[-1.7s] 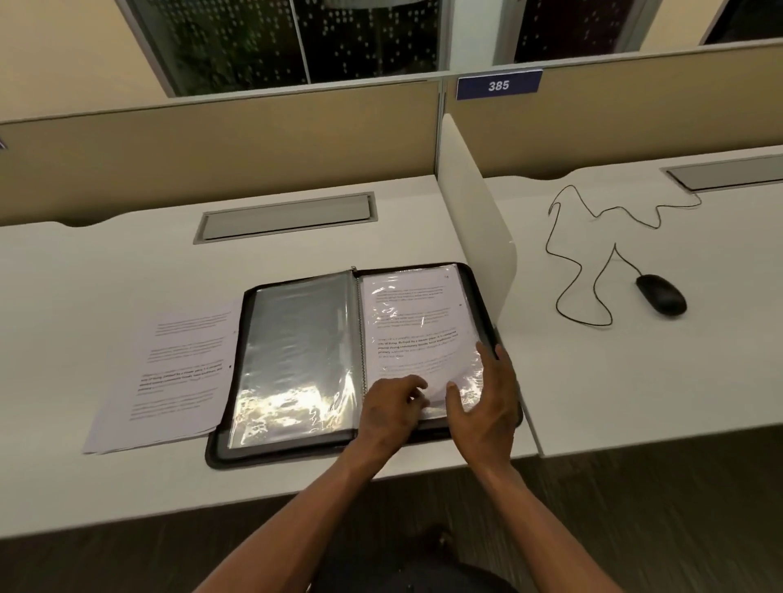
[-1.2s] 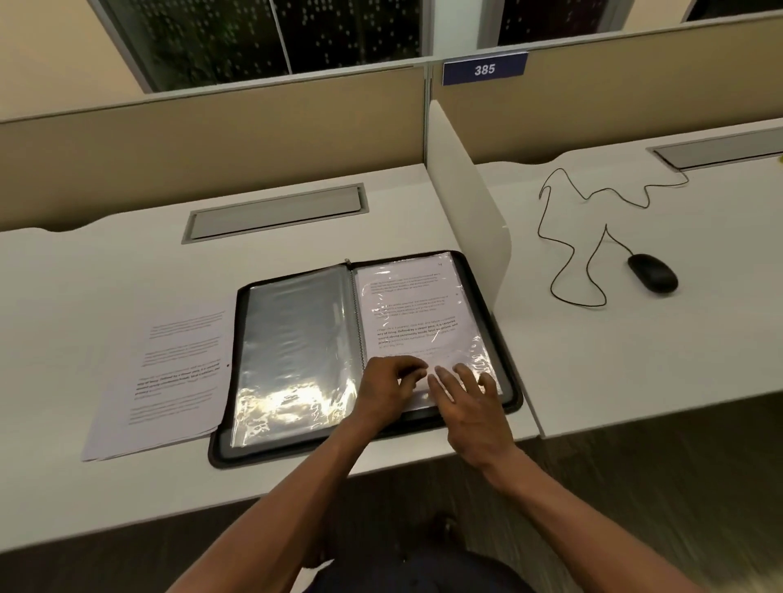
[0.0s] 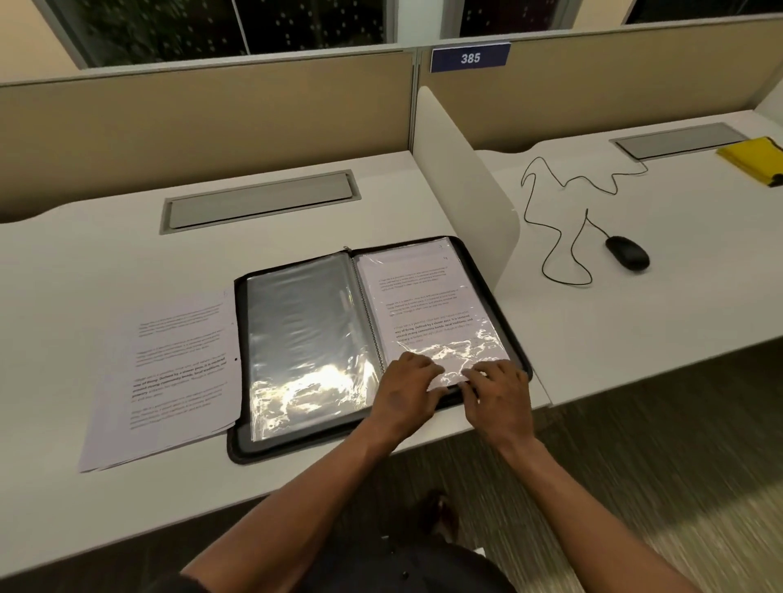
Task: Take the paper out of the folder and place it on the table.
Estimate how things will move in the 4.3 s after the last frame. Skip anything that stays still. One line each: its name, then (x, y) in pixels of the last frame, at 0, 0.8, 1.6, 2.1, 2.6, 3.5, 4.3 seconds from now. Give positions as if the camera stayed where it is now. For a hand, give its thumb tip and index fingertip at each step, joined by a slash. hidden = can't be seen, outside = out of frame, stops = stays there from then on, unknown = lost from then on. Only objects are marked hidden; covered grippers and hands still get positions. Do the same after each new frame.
printed paper sheet: (428, 312) (431, 310) (425, 319) (448, 409) (473, 462) (383, 405) (193, 364)
clear plastic sleeve: (431, 315) (438, 305) (424, 308) (331, 319) stops
left hand: (443, 388)/(441, 372) (434, 364)/(431, 360) (414, 358)/(414, 353) (403, 435)/(382, 408) (443, 498)/(440, 460) (318, 421)/(314, 384) (142, 392)/(131, 363)
right hand: (469, 386)/(470, 375) (462, 382)/(447, 365) (460, 375)/(456, 387) (454, 500)/(454, 483) (517, 450)/(527, 447) (437, 430)/(444, 400) (220, 362)/(233, 344)

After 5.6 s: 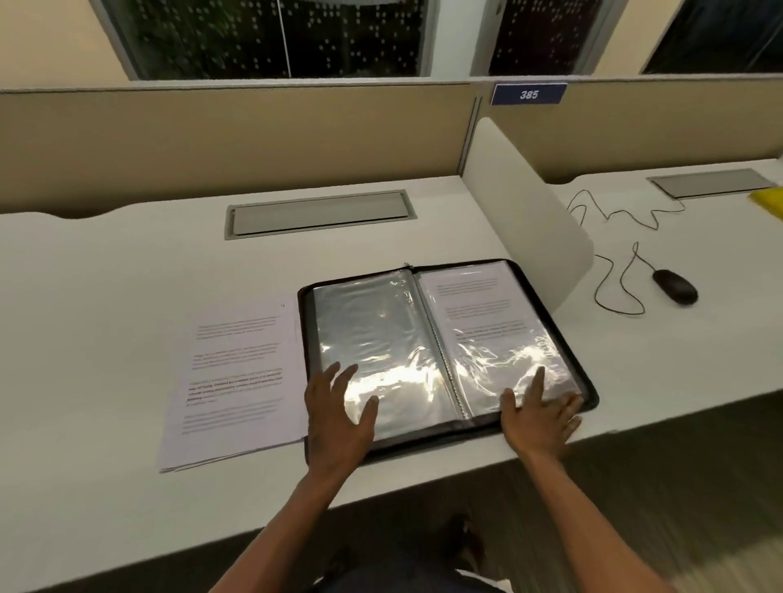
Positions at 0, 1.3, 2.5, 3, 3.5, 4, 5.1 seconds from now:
printed paper sheet: (489, 328) (489, 328) (530, 325) (519, 327) (517, 329) (517, 348) (574, 487)
left hand: (380, 398)/(359, 366) (466, 372)/(457, 349) (527, 379)/(524, 380) (519, 376)/(514, 377) (520, 379)/(515, 378) (512, 386)/(504, 379) (566, 538)/(553, 508)
right hand: (510, 393)/(543, 374) (558, 382)/(562, 359) (543, 409)/(526, 382) (524, 389)/(516, 358) (529, 396)/(523, 374) (539, 395)/(540, 403) (604, 479)/(608, 476)

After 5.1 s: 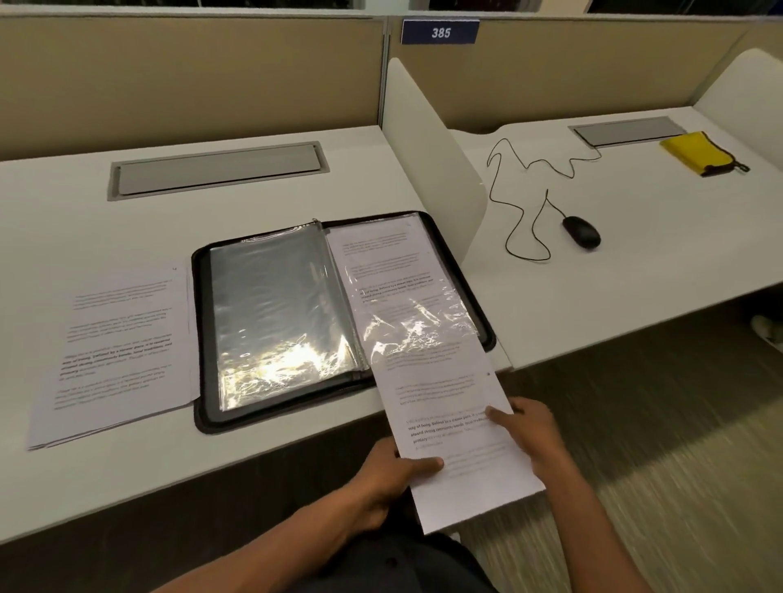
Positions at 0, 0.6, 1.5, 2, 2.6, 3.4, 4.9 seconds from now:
printed paper sheet: (450, 422) (454, 408) (144, 335) (124, 346) stops
clear plastic sleeve: (401, 287) (401, 287) (401, 287) (401, 287) (401, 287) (393, 281) (281, 312)
left hand: (437, 468)/(433, 443) (400, 413)/(394, 385) (79, 370)/(57, 329) (63, 389)/(59, 366) (100, 373)/(88, 352) (384, 304)/(365, 283) (422, 340)/(414, 324)
right hand: (484, 412)/(492, 410) (509, 408)/(513, 385) (197, 333)/(204, 317) (178, 346)/(178, 326) (244, 323)/(257, 298) (381, 332)/(388, 293) (472, 285)/(472, 299)

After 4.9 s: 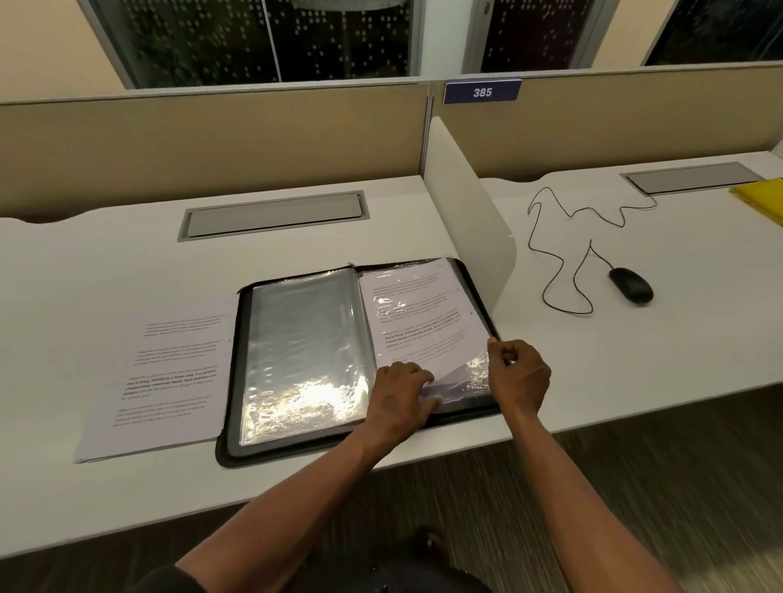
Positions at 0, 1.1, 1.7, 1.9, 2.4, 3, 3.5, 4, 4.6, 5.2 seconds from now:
printed paper sheet: (425, 326) (423, 327) (432, 370) (434, 371) (432, 394) (450, 416) (488, 485) (320, 375) (171, 360) (161, 366)
left hand: (439, 393)/(433, 375) (424, 385)/(424, 378) (454, 488)/(460, 428) (452, 492)/(465, 440) (456, 510)/(462, 468) (397, 464)/(384, 429) (400, 473)/(412, 448) (252, 383)/(253, 353) (112, 367)/(126, 343) (135, 377)/(131, 354)
right hand: (495, 340)/(495, 354) (444, 370)/(471, 359) (465, 443)/(483, 418) (494, 435)/(503, 427) (493, 438)/(511, 417) (504, 470)/(516, 430) (565, 501)/(537, 466) (371, 395)/(366, 350) (206, 386)/(202, 355) (157, 405)/(188, 358)

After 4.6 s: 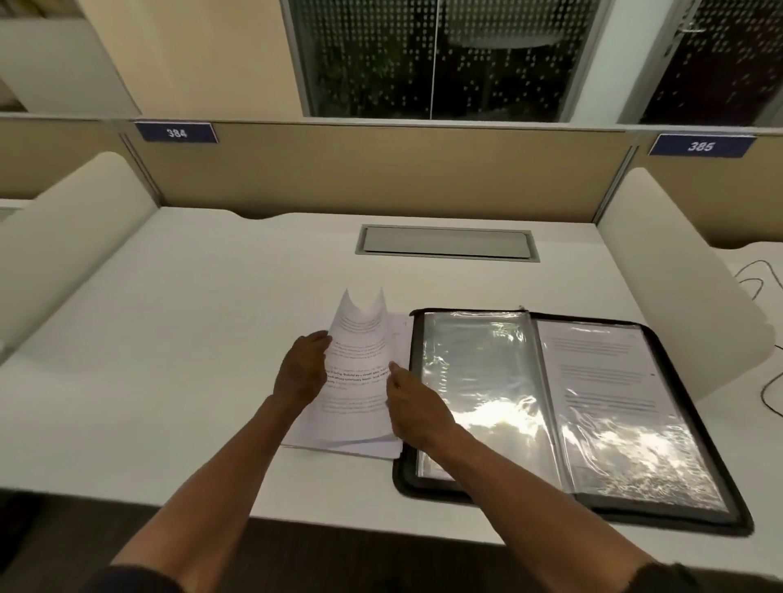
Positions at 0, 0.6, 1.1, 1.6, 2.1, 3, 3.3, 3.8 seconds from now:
printed paper sheet: (357, 369) (347, 372) (343, 378) stops
clear plastic sleeve: (621, 408) (621, 408) (621, 408) (621, 408) (621, 408) (486, 388) (489, 397) (489, 397)
left hand: (313, 364)/(325, 344) (329, 379)/(319, 353) (318, 387)/(316, 355) (331, 387)/(325, 352) (514, 457)/(513, 416) (468, 414)/(443, 366) (524, 425)/(520, 381) (657, 484)/(643, 446)
right hand: (392, 405)/(389, 373) (356, 414)/(372, 371) (359, 414)/(375, 364) (400, 393)/(427, 354) (615, 471)/(665, 455) (636, 480)/(675, 448) (653, 489)/(668, 451) (693, 464)/(693, 443)

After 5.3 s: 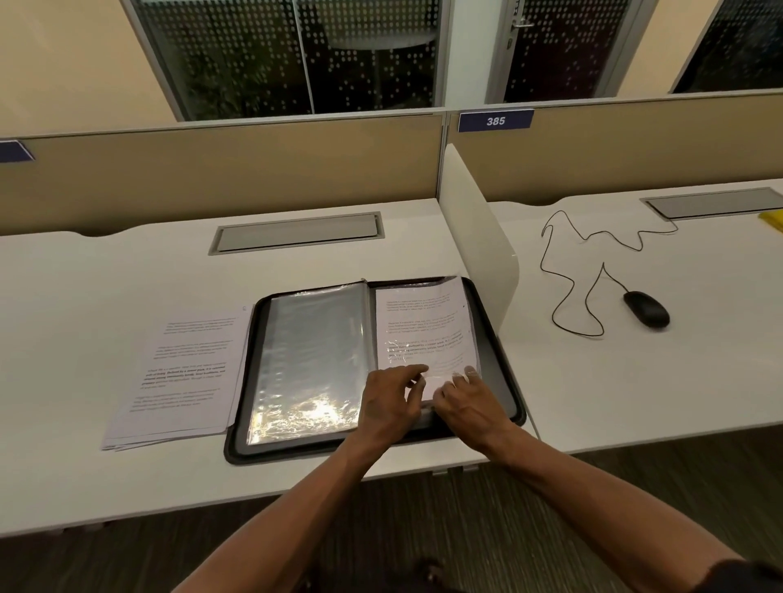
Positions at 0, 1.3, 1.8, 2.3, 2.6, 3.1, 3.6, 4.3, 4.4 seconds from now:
printed paper sheet: (425, 339) (445, 421) (454, 460) (482, 492) (504, 518) (425, 413) (273, 370) (207, 368) (208, 371)
left hand: (425, 381)/(425, 365) (403, 454)/(387, 438) (413, 489)/(409, 471) (426, 506)/(427, 483) (426, 509)/(429, 479) (337, 430)/(327, 384) (182, 399)/(167, 363) (120, 380)/(115, 361) (122, 383)/(115, 365)
right hand: (458, 410)/(455, 399) (468, 491)/(461, 482) (498, 478)/(523, 447) (532, 514)/(533, 497) (553, 525)/(548, 480) (435, 446)/(454, 418) (295, 373)/(294, 366) (216, 366)/(228, 352) (218, 371)/(233, 355)

